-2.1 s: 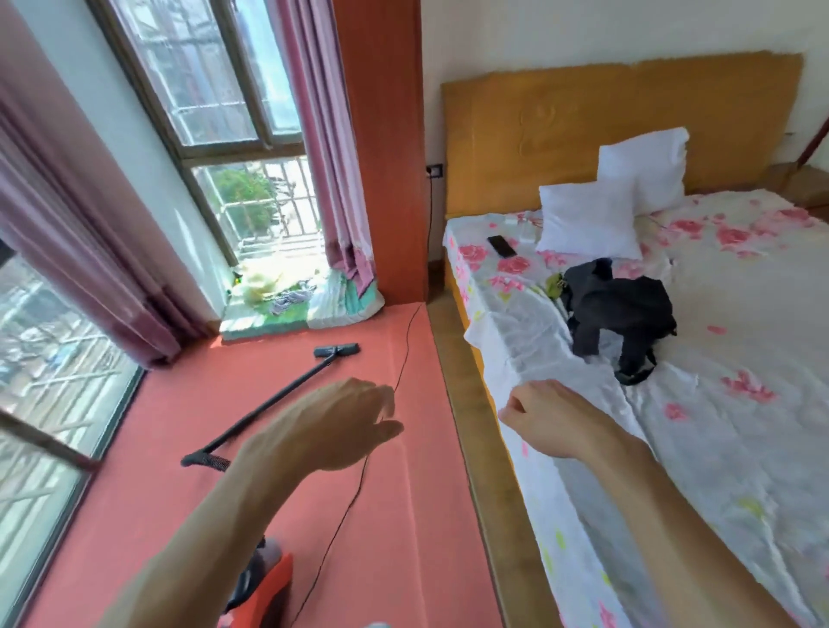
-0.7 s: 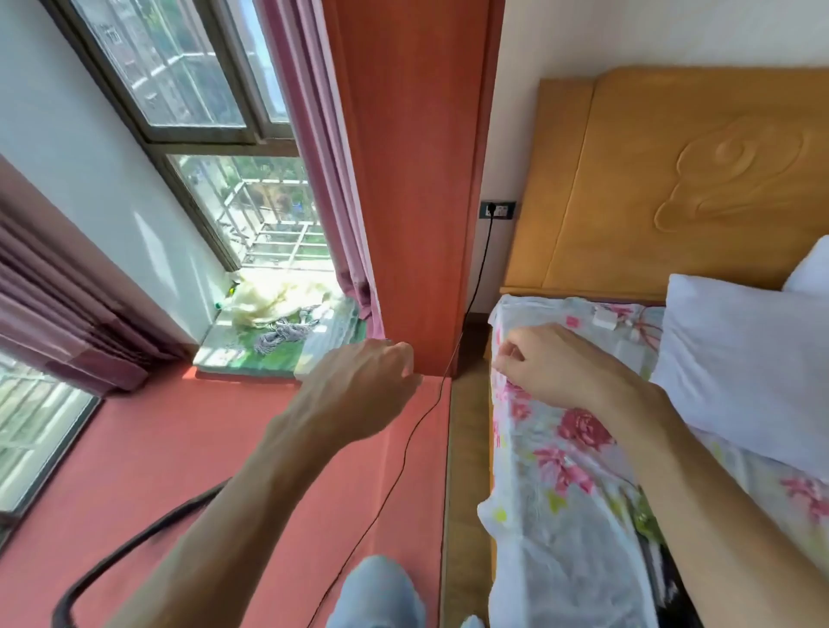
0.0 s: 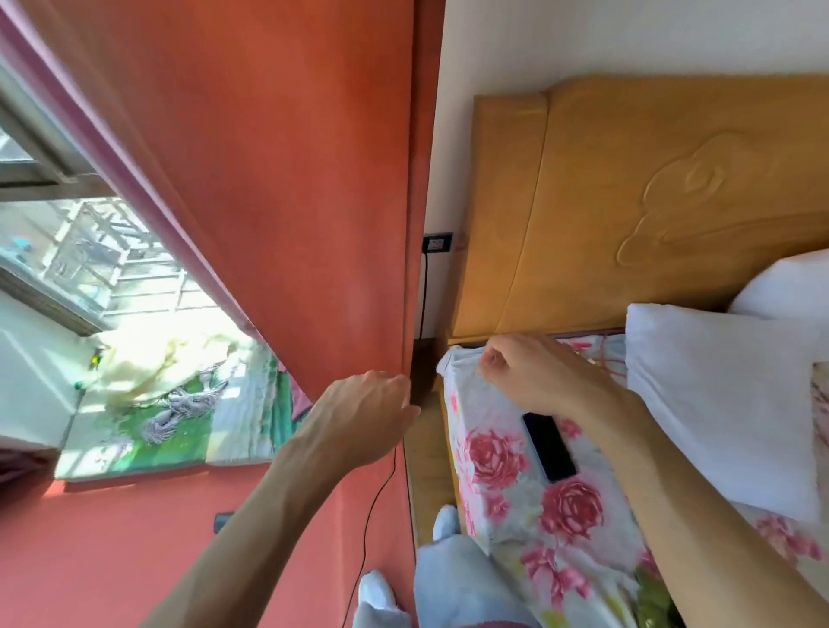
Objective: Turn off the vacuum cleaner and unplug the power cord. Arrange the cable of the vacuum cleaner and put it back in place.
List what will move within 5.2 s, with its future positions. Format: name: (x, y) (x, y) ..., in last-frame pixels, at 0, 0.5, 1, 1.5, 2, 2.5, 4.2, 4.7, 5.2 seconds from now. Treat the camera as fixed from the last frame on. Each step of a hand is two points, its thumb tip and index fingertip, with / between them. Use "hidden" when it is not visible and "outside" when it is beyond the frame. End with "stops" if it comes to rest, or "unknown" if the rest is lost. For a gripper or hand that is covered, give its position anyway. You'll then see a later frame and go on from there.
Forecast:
black power cord with plug: (389, 477) (389, 477) (389, 477) (393, 330) (401, 359) (412, 405) outside outside outside
left hand: (418, 395)/(401, 400) (461, 324)/(450, 332) (455, 312)/(455, 319) (439, 306)/(434, 309) (423, 311)/(436, 315) (434, 358)/(447, 359) unknown
right hand: (486, 355)/(495, 364) (450, 254)/(450, 262) (417, 259)/(433, 262) (424, 265)/(418, 261) (427, 245)/(412, 253) (433, 295)/(424, 303) unknown

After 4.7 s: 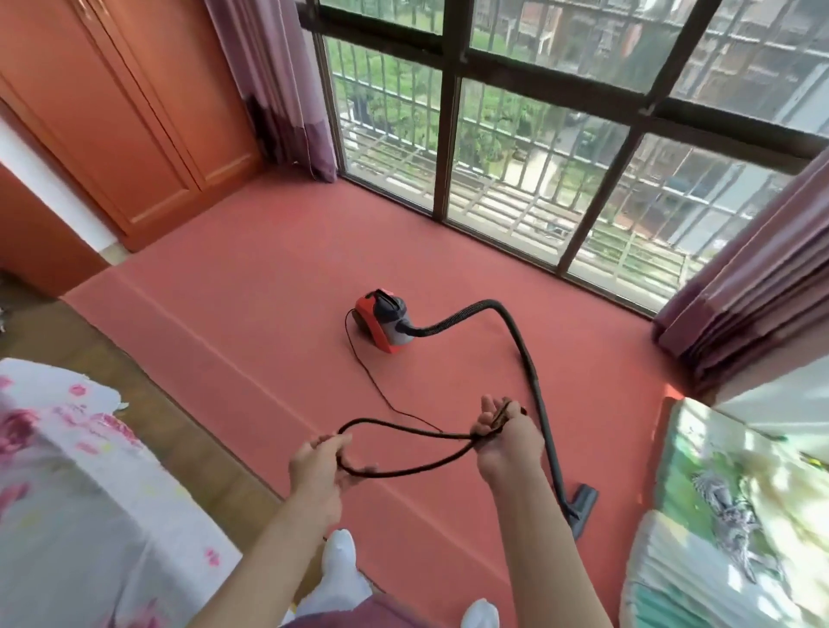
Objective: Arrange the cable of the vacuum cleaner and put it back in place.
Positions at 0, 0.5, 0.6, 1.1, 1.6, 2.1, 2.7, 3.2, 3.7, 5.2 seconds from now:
black power cord with plug: (412, 447) (364, 331) (347, 314) (385, 248) (333, 218) (278, 201) (196, 206) (266, 232) (316, 193) (268, 185)
left hand: (354, 440)/(343, 441) (348, 329)/(365, 333) (342, 289)/(374, 292) (326, 214)/(326, 217) (315, 165)/(322, 168) (246, 192)/(269, 165) (164, 250)/(160, 237) (272, 226)/(302, 231) (283, 186)/(277, 190) (238, 178)/(243, 161)
right hand: (504, 411)/(502, 408) (378, 288)/(358, 304) (352, 262)/(346, 291) (444, 220)/(438, 229) (376, 265)/(369, 255) (324, 217)/(311, 211) (226, 151)/(228, 154) (247, 170)/(242, 185) (343, 166)/(333, 168) (308, 189)/(306, 184)

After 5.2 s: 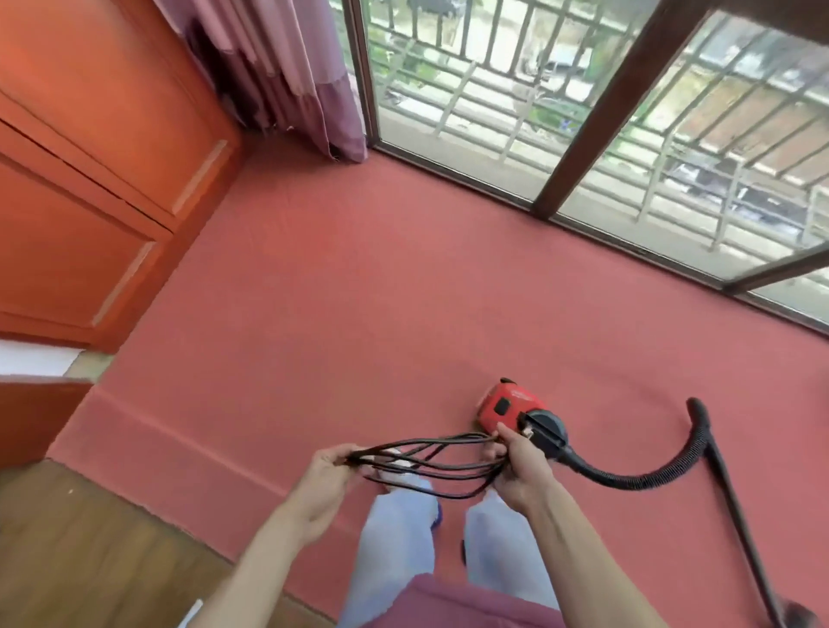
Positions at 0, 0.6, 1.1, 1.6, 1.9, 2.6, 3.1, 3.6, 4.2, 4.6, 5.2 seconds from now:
black power cord with plug: (425, 464) (484, 388) (491, 436) (497, 473) (461, 421) (441, 411) (455, 408) (468, 416) (475, 434) (507, 450) (517, 441)
left hand: (364, 476)/(381, 471) (435, 351)/(437, 354) unknown
right hand: (493, 429)/(496, 435) (542, 376)/(533, 382) unknown

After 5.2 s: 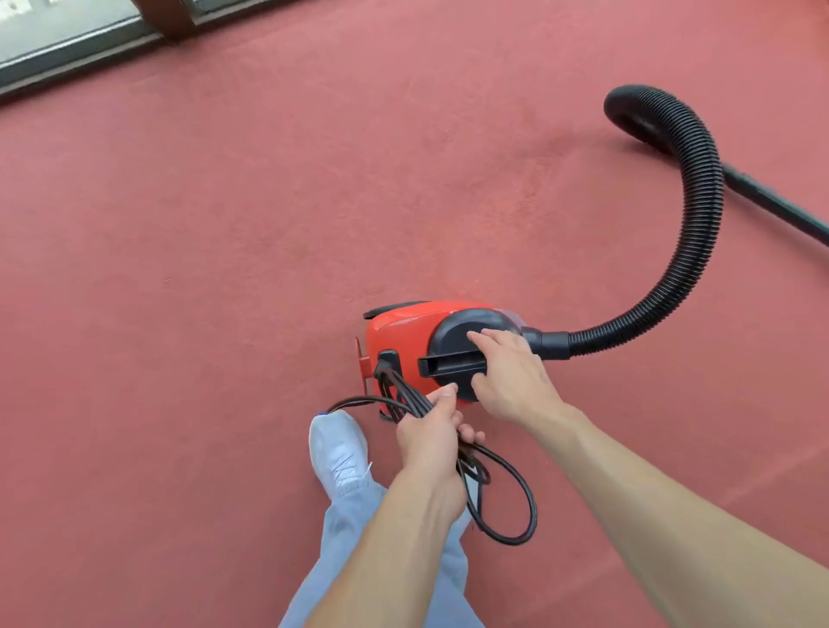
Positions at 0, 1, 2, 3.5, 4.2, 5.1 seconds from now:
red canister vacuum cleaner: (438, 347) (397, 349) (395, 348) (352, 355) outside hidden
black power cord with plug: (447, 447) (392, 374) (363, 359) (276, 366) outside hidden
black vacuum hose with wand and nozzle: (680, 132) (633, 195) (484, 257) (447, 323) hidden hidden
left hand: (455, 394)/(460, 395) (420, 336)/(427, 353) (415, 350)/(422, 367) (365, 360)/(353, 375) outside unknown
right hand: (482, 370)/(471, 329) (614, 252)/(632, 218) (431, 389)/(437, 365) (448, 292)/(451, 299) unknown

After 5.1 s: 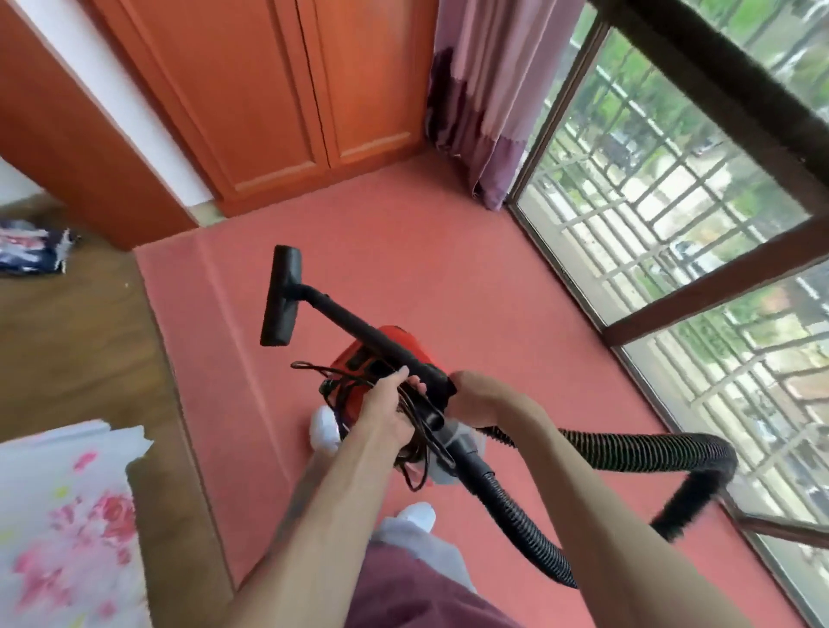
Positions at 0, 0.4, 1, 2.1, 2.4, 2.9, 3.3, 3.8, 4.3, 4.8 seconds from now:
red canister vacuum cleaner: (395, 395) (257, 385) (21, 301) outside outside outside outside outside hidden hidden
black power cord with plug: (376, 408) (227, 403) outside outside outside outside outside outside hidden hidden
black vacuum hose with wand and nozzle: (466, 399) (302, 327) (55, 209) outside outside outside outside outside hidden hidden
left hand: (412, 372)/(415, 377) (249, 343)/(249, 343) (19, 249)/(8, 247) outside outside outside outside outside unknown
right hand: (453, 409)/(448, 405) (259, 339)/(286, 336) outside/(46, 227) outside outside outside outside unknown

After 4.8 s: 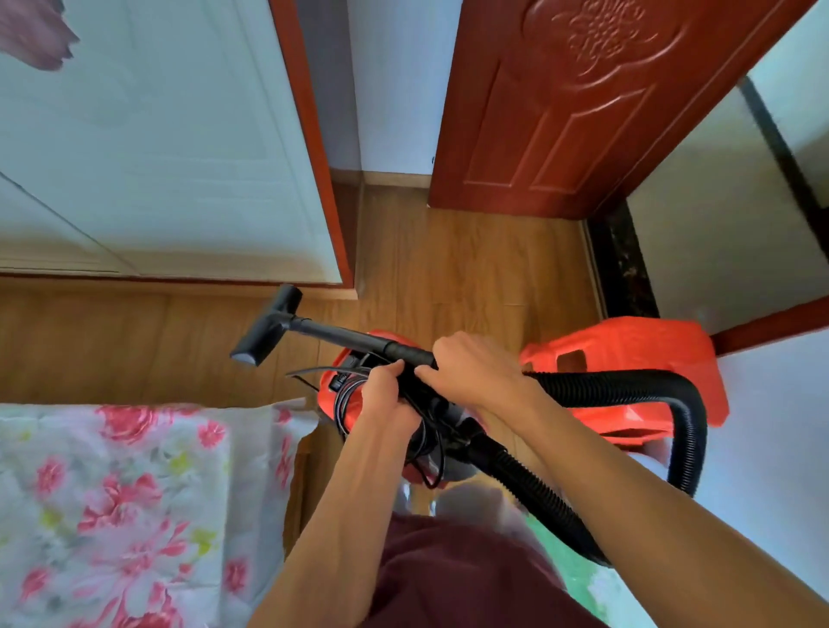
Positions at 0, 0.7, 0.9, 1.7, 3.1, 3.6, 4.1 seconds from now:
red canister vacuum cleaner: (389, 401) (408, 239) (406, 228) (399, 189) (384, 249) (387, 243) (387, 243)
black power cord with plug: (369, 408) (445, 237) (439, 220) (418, 186) (394, 232) (400, 239) (402, 236)
black vacuum hose with wand and nozzle: (473, 369) (434, 169) (405, 148) (393, 112) (365, 181) (368, 202) (371, 224)
left hand: (407, 365)/(420, 362) (398, 208)/(404, 192) (393, 194)/(393, 180) (400, 156)/(394, 156) (383, 232)/(381, 228) (399, 223)/(409, 226) (426, 222)/(432, 218)
right hand: (419, 362)/(447, 368) (409, 183)/(409, 180) (399, 155)/(389, 161) (391, 116)/(384, 125) (370, 188)/(364, 187) unknown

